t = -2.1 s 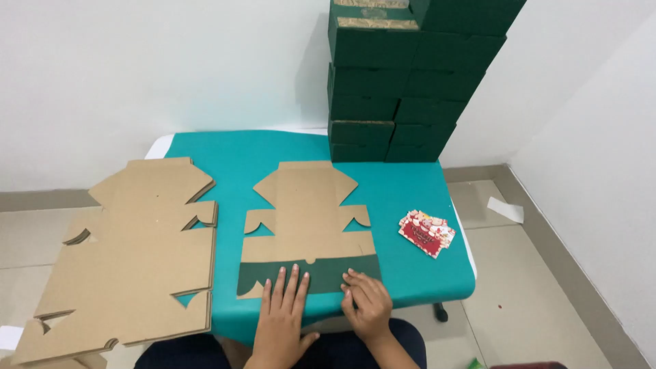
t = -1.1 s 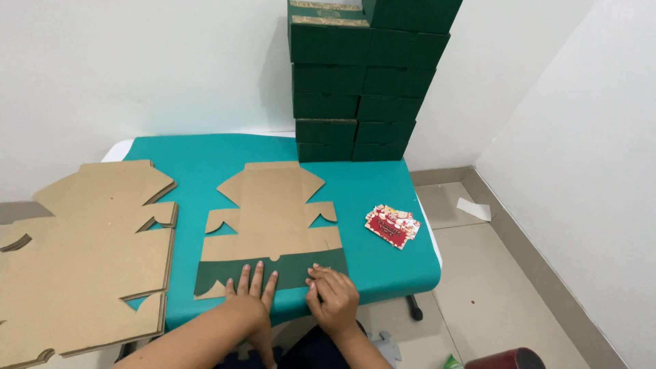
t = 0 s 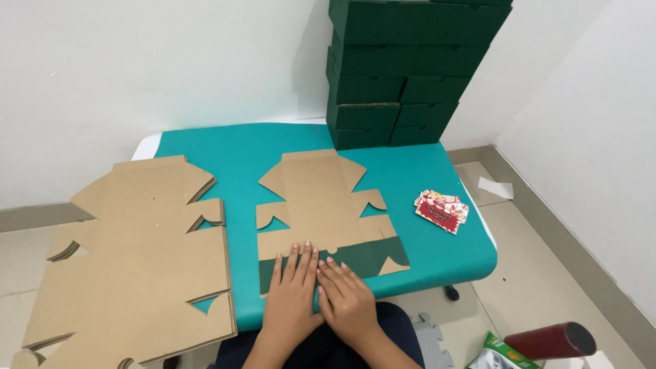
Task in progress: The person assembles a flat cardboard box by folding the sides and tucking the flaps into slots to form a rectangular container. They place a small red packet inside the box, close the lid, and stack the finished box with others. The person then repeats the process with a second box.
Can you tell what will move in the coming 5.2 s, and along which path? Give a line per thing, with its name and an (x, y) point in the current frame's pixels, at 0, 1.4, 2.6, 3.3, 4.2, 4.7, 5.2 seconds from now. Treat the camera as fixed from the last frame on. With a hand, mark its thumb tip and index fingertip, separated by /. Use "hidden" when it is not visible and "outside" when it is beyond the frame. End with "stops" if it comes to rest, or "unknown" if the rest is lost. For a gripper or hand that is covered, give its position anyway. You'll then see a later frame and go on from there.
green and brown cardboard box blank: (323, 219) (321, 222) (325, 239) (326, 242) (330, 240) (335, 227) (330, 219)
left hand: (329, 294)/(318, 249) (333, 317)/(336, 296) (348, 323)/(337, 270) (349, 326)/(337, 273) (303, 290)/(274, 257) (299, 246)/(281, 225) (358, 310)/(326, 260)
right hand: (320, 286)/(317, 270) (364, 272)/(353, 260) (337, 233)/(334, 226) (356, 282)/(344, 278) (383, 270)/(391, 247) (365, 252)/(361, 224) (341, 262)/(337, 248)

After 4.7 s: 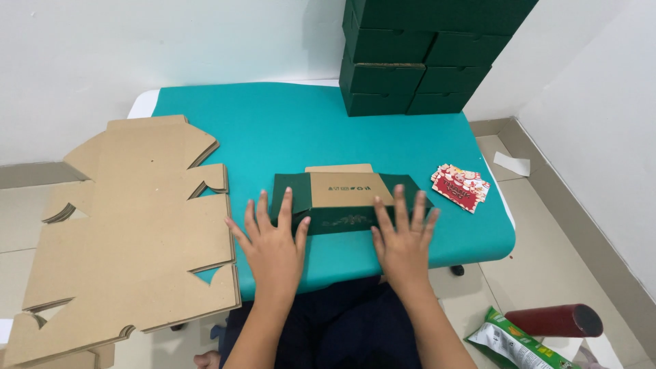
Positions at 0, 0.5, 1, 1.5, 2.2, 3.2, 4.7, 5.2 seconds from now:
green and brown cardboard box blank: (346, 199) (341, 190) (340, 190) (344, 188) (325, 186) (337, 205) (322, 208) (325, 209)
left hand: (307, 217)/(288, 195) (365, 285)/(334, 233) (361, 285)/(330, 231) (360, 296)/(335, 234) (299, 279)/(267, 237) (250, 282)/(259, 261) (264, 275)/(254, 248) (265, 279)/(255, 247)
right hand: (376, 227)/(374, 198) (350, 235)/(346, 221) (389, 235)/(381, 229) (409, 168)/(422, 154) (382, 230)/(355, 215) (326, 270)/(318, 250) (275, 273)/(270, 251) (271, 289)/(264, 249)

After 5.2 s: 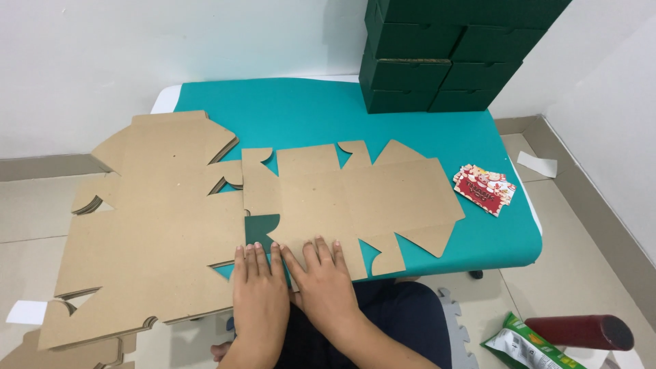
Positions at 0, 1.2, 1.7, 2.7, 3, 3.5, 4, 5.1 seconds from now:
left hand: (282, 276)/(273, 243) (292, 272)/(289, 240) (296, 275)/(288, 241) (293, 274)/(287, 240) (290, 273)/(288, 240) (371, 291)/(355, 241) (372, 282)/(367, 227) (391, 284)/(387, 223)
right hand: (288, 286)/(282, 246) (297, 254)/(293, 242) (353, 246)/(349, 235) (373, 226)/(375, 218) (364, 244)/(371, 222) (364, 246)/(368, 222) (365, 248)/(370, 233) (426, 249)/(438, 224)

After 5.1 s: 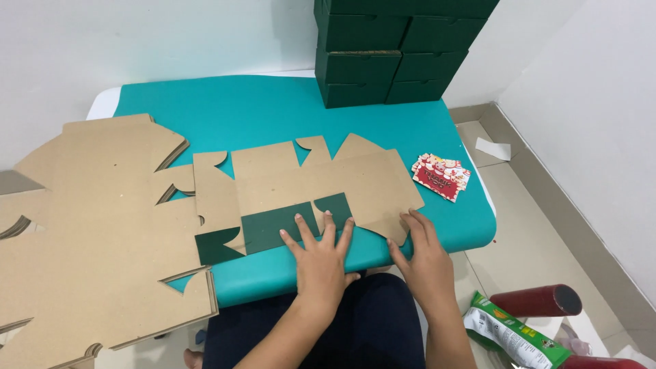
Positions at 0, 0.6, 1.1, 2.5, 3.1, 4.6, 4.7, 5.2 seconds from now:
green and brown cardboard box blank: (304, 197) (305, 195) (305, 196) (305, 193) (345, 202) (303, 207) stops
left hand: (360, 279)/(352, 219) (371, 282)/(364, 216) (368, 279)/(362, 215) (371, 278)/(365, 215) (365, 297)/(355, 268) (211, 275)/(195, 250) (226, 276)/(206, 250) (241, 279)/(217, 248)
right hand: (389, 242)/(400, 216) (377, 226)/(381, 208) (385, 231)/(389, 211) (376, 147)/(373, 137) (433, 180)/(445, 189) (243, 242)/(237, 214) (245, 248)/(234, 235) (242, 274)/(228, 254)

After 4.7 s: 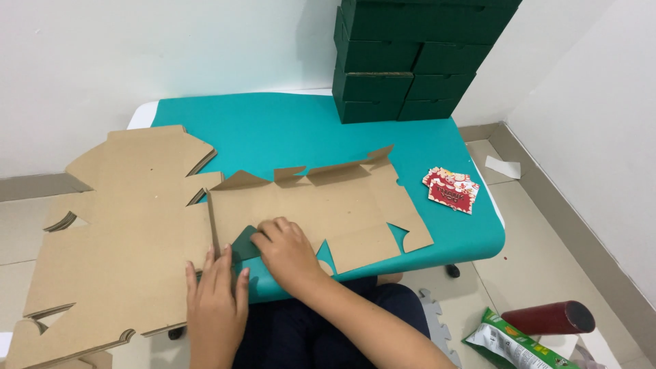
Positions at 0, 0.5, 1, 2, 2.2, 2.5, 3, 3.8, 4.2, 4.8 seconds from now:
left hand: (246, 273)/(230, 249) (259, 279)/(238, 249) (263, 278)/(239, 248) (286, 279)/(283, 241) (295, 281)/(286, 237) (299, 276)/(293, 242) (309, 269)/(291, 243) (345, 288)/(321, 239) stops
right hand: (264, 250)/(254, 237) (260, 274)/(247, 255) (291, 261)/(283, 250) (316, 261)/(301, 242) (310, 232)/(316, 204) (312, 235)/(308, 229) (318, 252)/(314, 240) (325, 271)/(321, 238) (356, 253)/(357, 229) (349, 216)/(366, 193)

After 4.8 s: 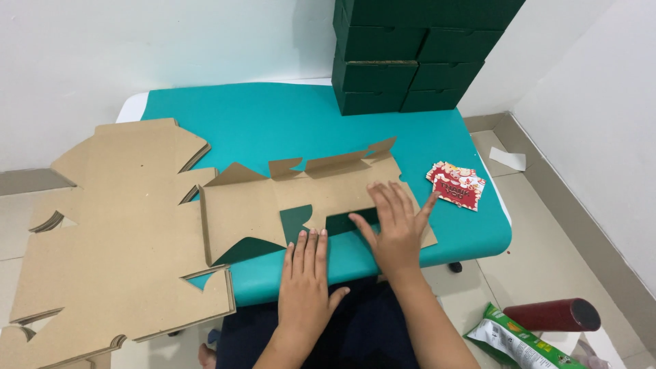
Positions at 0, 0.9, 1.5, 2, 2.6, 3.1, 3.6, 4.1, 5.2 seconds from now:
left hand: (350, 289)/(323, 232) (352, 288)/(326, 232) (351, 290)/(326, 233) (353, 288)/(328, 232) (348, 224)/(318, 194) (347, 223)/(344, 205) (340, 220)/(341, 206) (342, 222)/(343, 212) (337, 253)/(333, 238)
right hand: (351, 213)/(369, 189) (369, 226)/(365, 221) (439, 230)/(421, 219) (411, 211)/(424, 204) (424, 211)/(419, 207) (394, 205)/(393, 193) (401, 205)/(393, 202) (383, 200)/(376, 197) (373, 204)/(362, 191)

